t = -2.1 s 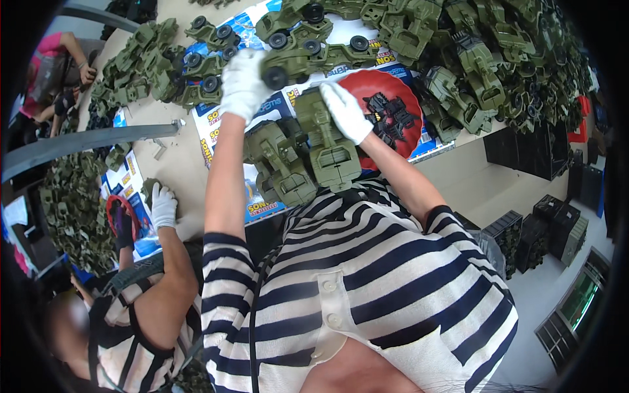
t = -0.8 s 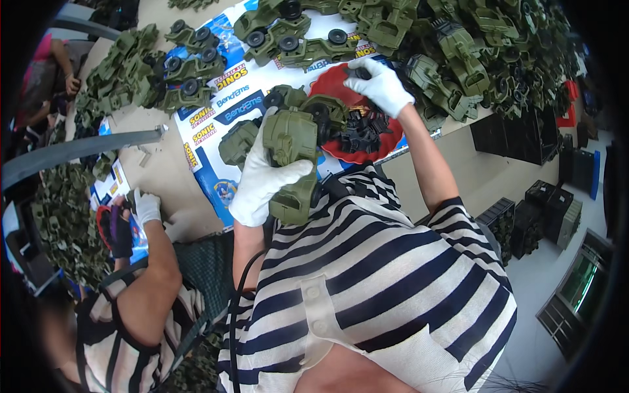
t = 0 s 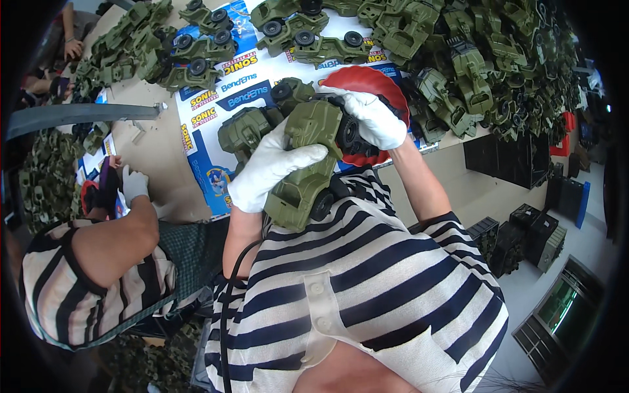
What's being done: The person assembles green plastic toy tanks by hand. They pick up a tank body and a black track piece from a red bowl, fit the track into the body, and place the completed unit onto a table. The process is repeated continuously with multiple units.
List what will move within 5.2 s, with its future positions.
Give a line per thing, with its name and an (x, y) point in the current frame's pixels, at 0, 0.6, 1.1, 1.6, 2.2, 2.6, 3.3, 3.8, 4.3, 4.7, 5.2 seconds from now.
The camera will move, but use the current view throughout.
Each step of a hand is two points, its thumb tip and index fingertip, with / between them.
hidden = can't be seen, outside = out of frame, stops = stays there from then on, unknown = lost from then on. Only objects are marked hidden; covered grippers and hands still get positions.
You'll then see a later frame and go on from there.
green toy truck: (244, 138) (244, 138) (244, 138) (244, 138) (230, 177) (226, 176) (296, 186) (493, 170) (540, 154) (569, 125) (575, 65)
green toy truck: (293, 94) (293, 94) (293, 94) (293, 94) (308, 108) (300, 139) (395, 160) (506, 204) (544, 193) (573, 157) (564, 71)
green toy truck: (307, 162) (309, 159) (313, 162) (293, 159) (271, 147) (264, 155) (347, 179) (494, 190) (538, 179) (568, 144) (577, 75)
small black plastic piece: (329, 99) (326, 99) (310, 112) (285, 113) hidden hidden hidden hidden hidden hidden hidden
left hand: (324, 152)/(320, 115) (330, 149)/(318, 106) (307, 156)/(301, 100) (306, 170)/(263, 118) (221, 169)/(226, 156) (213, 173)/(226, 160) (280, 203)/(269, 171) (500, 168)/(494, 162) (547, 159)/(542, 153) (577, 131)/(572, 126) (572, 77)/(573, 65)
right hand: (349, 100)/(319, 93) (347, 98)/(319, 94) (312, 139)/(316, 100) (305, 107)/(303, 77) (300, 121)/(325, 91) (292, 133)/(285, 136) (410, 177)/(392, 160) (503, 197)/(497, 189) (539, 188)/(535, 181) (568, 150)/(565, 141) (570, 73)/(566, 72)

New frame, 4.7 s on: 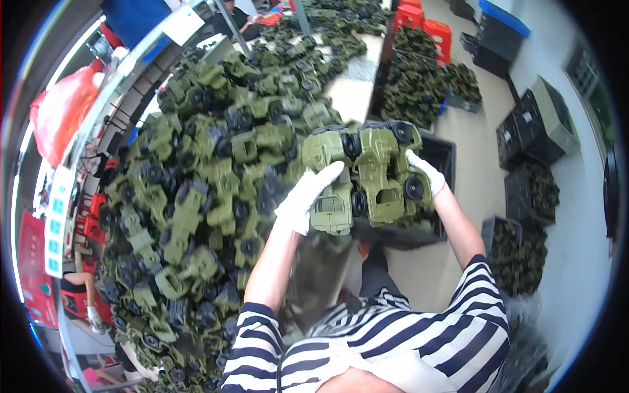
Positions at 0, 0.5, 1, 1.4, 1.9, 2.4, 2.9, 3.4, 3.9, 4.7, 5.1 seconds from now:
green toy truck: (327, 180) (252, 49) (252, 49) hidden hidden hidden hidden hidden hidden hidden hidden
green toy truck: (413, 165) (293, 52) (279, 58) hidden hidden hidden hidden hidden hidden hidden hidden
green toy truck: (380, 175) (274, 41) hidden hidden hidden hidden hidden hidden hidden hidden hidden
left hand: (338, 167)/(336, 156) (275, 65)/(254, 54) (285, 79)/(277, 74) (312, 216)/(294, 188) outside/(305, 389) outside outside outside outside outside outside
right hand: (403, 151)/(385, 153) (290, 41)/(299, 41) (299, 54)/(303, 53) (297, 74)/(293, 71) (255, 372)/(251, 369) outside outside outside outside outside outside

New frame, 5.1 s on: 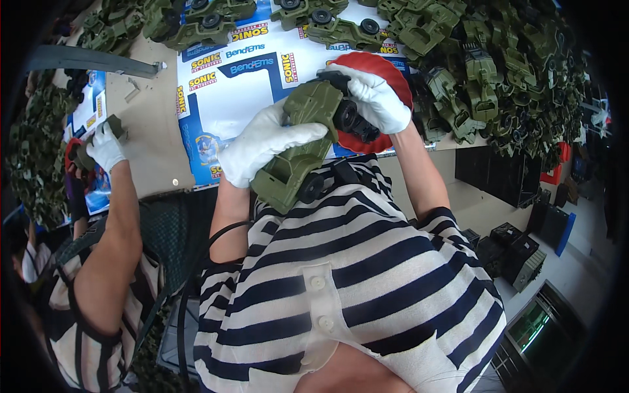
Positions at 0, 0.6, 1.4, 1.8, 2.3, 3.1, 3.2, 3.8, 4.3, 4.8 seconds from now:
green toy truck: (300, 145) (306, 144) (295, 145) (272, 113) stops
green toy truck: (344, 32) (344, 32) (344, 32) (344, 32) (349, 35) (272, 92) (268, 99) (273, 125) (285, 125) (296, 137)
small black plastic piece: (334, 79) (328, 82) (288, 89) hidden hidden hidden hidden hidden hidden hidden
small black plastic piece: hidden hidden hidden hidden hidden hidden hidden (362, 69) (363, 72) (327, 73)
left hand: (324, 131)/(321, 106) (334, 132)/(324, 101) (266, 93)/(273, 83) (259, 72)/(254, 62) (323, 47)/(327, 20) (285, 86)/(233, 58) (273, 88)/(246, 66) (282, 120)/(265, 79) (292, 117)/(293, 83) (304, 123)/(316, 91)
right hand: (353, 83)/(328, 67) (355, 85)/(330, 75) (286, 99)/(287, 79) (350, 79)/(360, 68) (361, 57)/(376, 32) (300, 130)/(307, 101) (309, 128)/(316, 102) (354, 71)/(357, 56) (366, 66)/(364, 58) (341, 82)/(318, 68)

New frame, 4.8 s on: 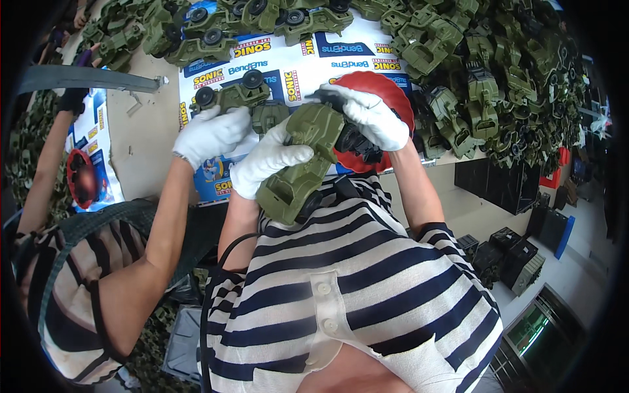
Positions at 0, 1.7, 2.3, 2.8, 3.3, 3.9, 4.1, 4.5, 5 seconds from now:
green toy truck: (301, 162) (308, 126) (290, 98) stops
green toy truck: (231, 96) (228, 95) (236, 111) (267, 141) (288, 146) (322, 149) (318, 153) (307, 143) (307, 141)
small black plastic piece: hidden hidden hidden hidden (368, 100) (350, 95) (343, 93) (324, 89) (341, 74)
left hand: (309, 153)/(320, 115) (272, 102)/(257, 78) (258, 123)/(247, 98) (270, 136)/(268, 113) (295, 142)/(289, 113) (336, 158)/(327, 100) (331, 163)/(332, 106) (326, 145)/(314, 99) (327, 139)/(317, 95)
right hand: (346, 110)/(321, 91) (317, 86)/(313, 77) (274, 130)/(282, 65) (364, 96)/(369, 84) (371, 99)/(373, 93) (353, 95)/(349, 92) (347, 99)/(333, 92) (338, 95)/(326, 82) (355, 85)/(339, 65)

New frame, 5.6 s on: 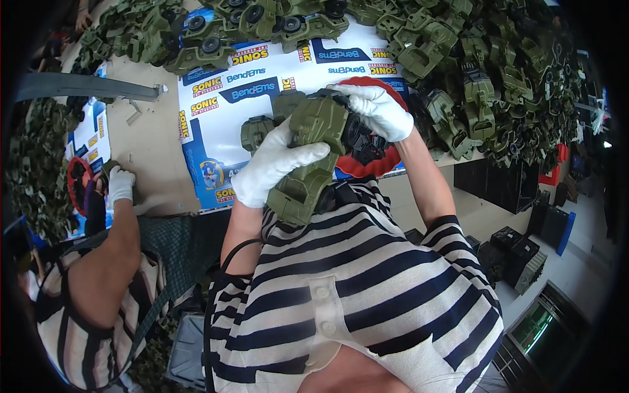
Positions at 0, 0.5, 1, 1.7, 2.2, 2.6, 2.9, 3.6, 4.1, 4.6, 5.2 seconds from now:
green toy truck: (310, 159) (318, 165) (297, 176) (267, 127) (274, 119) stops
green toy truck: (201, 56) (201, 56) (201, 56) (201, 61) (212, 120) (194, 130) (238, 154) (314, 169) (315, 169) (320, 165) (318, 173)
small black plastic piece: (332, 96) (312, 108) (290, 125) hidden hidden hidden hidden hidden hidden hidden hidden
small black plastic piece: hidden hidden hidden hidden hidden (366, 121) (364, 116) (341, 106) (339, 109) (323, 110) (320, 121)
left hand: (327, 148)/(323, 113) (321, 156)/(292, 98) (298, 144)/(277, 117) (209, 48)/(213, 59) (225, 118)/(184, 107) (199, 115)/(190, 106) (236, 146)/(229, 120) (337, 163)/(327, 117) (336, 167)/(326, 120) (325, 150)/(311, 97) (300, 124)/(309, 112)
right hand: (349, 101)/(331, 87) (330, 95)/(305, 100) (303, 129)/(295, 112) (285, 102)/(292, 85) (375, 113)/(375, 107) (362, 124)/(370, 122) (359, 123)/(372, 113) (356, 115)/(337, 101) (354, 119)/(338, 103) (344, 101)/(321, 98) (327, 134)/(323, 110)

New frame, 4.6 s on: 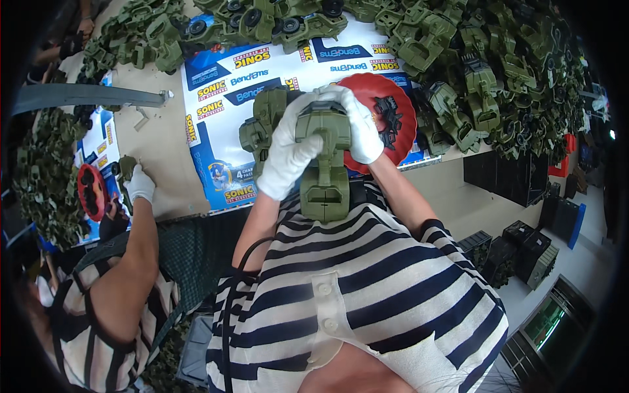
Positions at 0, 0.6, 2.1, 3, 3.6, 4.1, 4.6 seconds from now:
green toy truck: (324, 162) (321, 171) hidden (322, 143) hidden hidden hidden
green toy truck: (312, 27) (312, 27) (284, 29) (288, 146) (322, 167) stops
small black plastic piece: hidden hidden hidden (382, 106) (350, 109) stops
left hand: (326, 147)/(312, 95) (302, 122)/(311, 111) (279, 79)/(277, 49) (299, 142)/(283, 108) (345, 176)/(328, 109) (343, 167)/(337, 122) (346, 162)/(341, 125)
right hand: (345, 98)/(322, 96) (329, 131)/(325, 107) (386, 80)/(376, 65) (387, 123)/(396, 109) (362, 118)/(347, 93) (364, 116)/(339, 98) (368, 120)/(340, 100)

